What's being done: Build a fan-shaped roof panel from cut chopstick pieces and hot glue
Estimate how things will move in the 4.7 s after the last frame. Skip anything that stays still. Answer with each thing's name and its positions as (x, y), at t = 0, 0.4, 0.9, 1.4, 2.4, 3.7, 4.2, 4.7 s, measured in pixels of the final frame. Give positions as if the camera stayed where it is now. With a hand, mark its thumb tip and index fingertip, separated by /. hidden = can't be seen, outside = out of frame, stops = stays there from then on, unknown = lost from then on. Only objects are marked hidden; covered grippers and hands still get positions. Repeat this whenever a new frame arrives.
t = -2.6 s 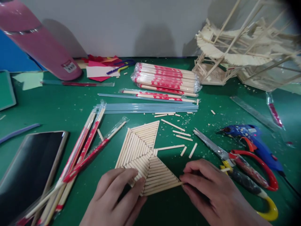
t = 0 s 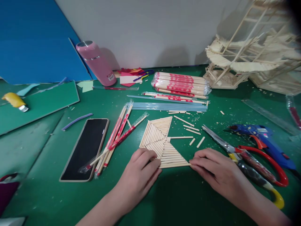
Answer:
scissors with red and yellow handles: (245, 162) (245, 162) (245, 162) (245, 162) (245, 162) (236, 160) (243, 163) (220, 169)
bare wooden chopstick piece: (187, 164) (187, 163) (188, 163) (188, 163) (202, 179) (195, 117) (195, 109) (210, 122)
left hand: (158, 168)/(163, 165) (158, 166)/(163, 163) (157, 165)/(163, 163) (157, 166)/(163, 164) (201, 182)/(199, 182) (186, 136)/(186, 140) (190, 129)/(191, 136) (201, 138)/(197, 151)
right hand: (196, 166)/(189, 166) (195, 164)/(189, 164) (195, 164)/(189, 164) (195, 164)/(189, 165) (211, 182)/(204, 183) (262, 181)/(255, 161) (240, 180)/(235, 157) (221, 190)/(219, 157)

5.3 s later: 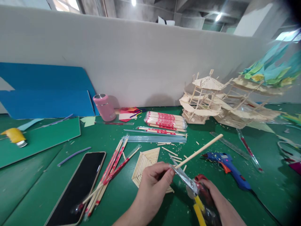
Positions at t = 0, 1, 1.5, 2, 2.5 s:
scissors with red and yellow handles: (199, 196) (199, 196) (202, 204) (202, 205) (199, 203)
bare wooden chopstick piece: (186, 161) (187, 161) (192, 163) (192, 167) (190, 166)
left hand: (177, 170)/(179, 178) (177, 171)/(181, 178) (174, 172)/(178, 184) stops
right hand: (206, 219)/(196, 182) (205, 222)/(195, 183) (198, 222)/(196, 204) outside/(197, 207) (192, 222)/(194, 204)

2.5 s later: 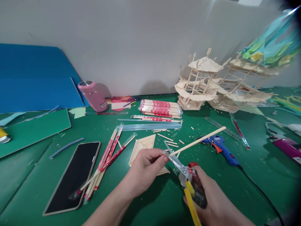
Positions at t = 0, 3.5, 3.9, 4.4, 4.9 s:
scissors with red and yellow handles: (191, 180) hidden (195, 185) (210, 171) (211, 176)
bare wooden chopstick piece: (183, 149) (185, 152) (187, 153) (175, 140) (179, 166)
left hand: (169, 156)/(173, 166) (174, 159)/(173, 171) (175, 159)/(173, 171) (168, 151)/(168, 160) (172, 168)/(174, 173)

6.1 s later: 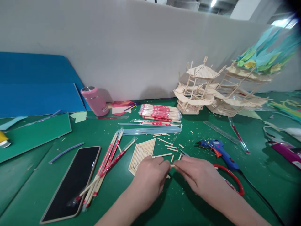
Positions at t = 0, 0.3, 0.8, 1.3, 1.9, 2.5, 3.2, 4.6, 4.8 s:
bare wooden chopstick piece: (172, 166) (173, 167) (169, 162) (162, 155) (160, 184) (157, 178) (156, 185) (161, 182) (161, 181)
long thin wooden chopstick piece: hidden (196, 176) (191, 154) (183, 151) (187, 149) stops
left hand: (165, 169)/(166, 176) (178, 169)/(179, 183) (174, 160)/(177, 161) (165, 152)/(169, 159) (159, 188)/(161, 200) (143, 178)/(148, 180) (148, 187)/(150, 183) (148, 185)/(151, 186) (149, 184)/(152, 186)
right hand: (177, 167)/(176, 174) (193, 173)/(188, 185) (187, 152)/(179, 150) (178, 148)/(173, 149) (166, 191)/(159, 189) (173, 177)/(169, 177) (170, 184)/(165, 187) (173, 178)/(173, 184) (173, 177)/(173, 183)

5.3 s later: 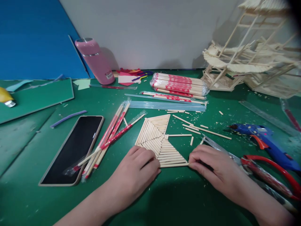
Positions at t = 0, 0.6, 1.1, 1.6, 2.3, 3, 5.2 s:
right hand: (191, 163)/(192, 170) (189, 162)/(189, 169) (188, 162)/(188, 167) (188, 161)/(185, 165) (189, 163)/(187, 160) (188, 163)/(184, 165) (281, 181)/(283, 198)

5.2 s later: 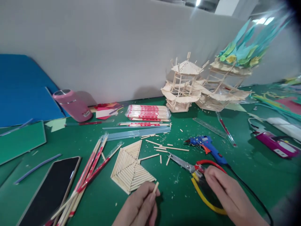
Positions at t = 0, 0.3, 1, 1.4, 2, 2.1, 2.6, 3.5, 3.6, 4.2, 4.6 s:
scissors with red and yellow handles: (200, 175) (202, 176) (193, 185) (188, 189) (185, 193) (185, 194) (183, 200) (187, 200) (187, 198) (189, 200) (186, 196)
bare wooden chopstick piece: hidden (157, 178) (155, 169) (153, 174) (154, 178) (154, 178) (152, 180) (156, 183) (157, 180) (157, 189) (154, 184)
right hand: (207, 179)/(212, 190) (222, 183)/(216, 171) unknown

